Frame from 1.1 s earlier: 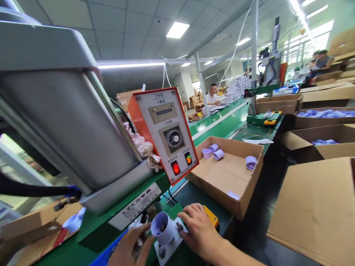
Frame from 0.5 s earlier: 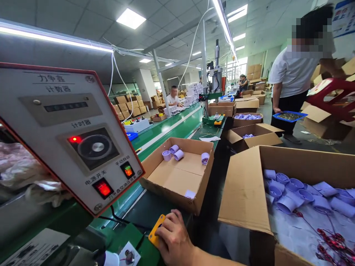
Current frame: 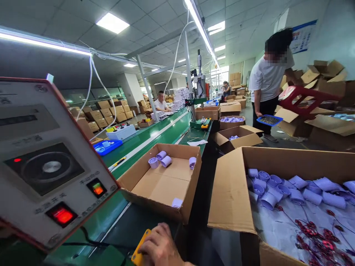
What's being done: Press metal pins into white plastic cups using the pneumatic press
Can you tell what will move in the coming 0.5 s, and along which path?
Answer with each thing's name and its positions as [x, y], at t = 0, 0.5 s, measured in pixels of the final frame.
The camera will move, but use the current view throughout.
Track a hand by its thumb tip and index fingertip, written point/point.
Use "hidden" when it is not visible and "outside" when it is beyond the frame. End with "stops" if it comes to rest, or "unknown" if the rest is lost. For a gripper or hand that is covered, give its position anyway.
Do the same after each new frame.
right hand: [143, 263]/[138, 255] outside

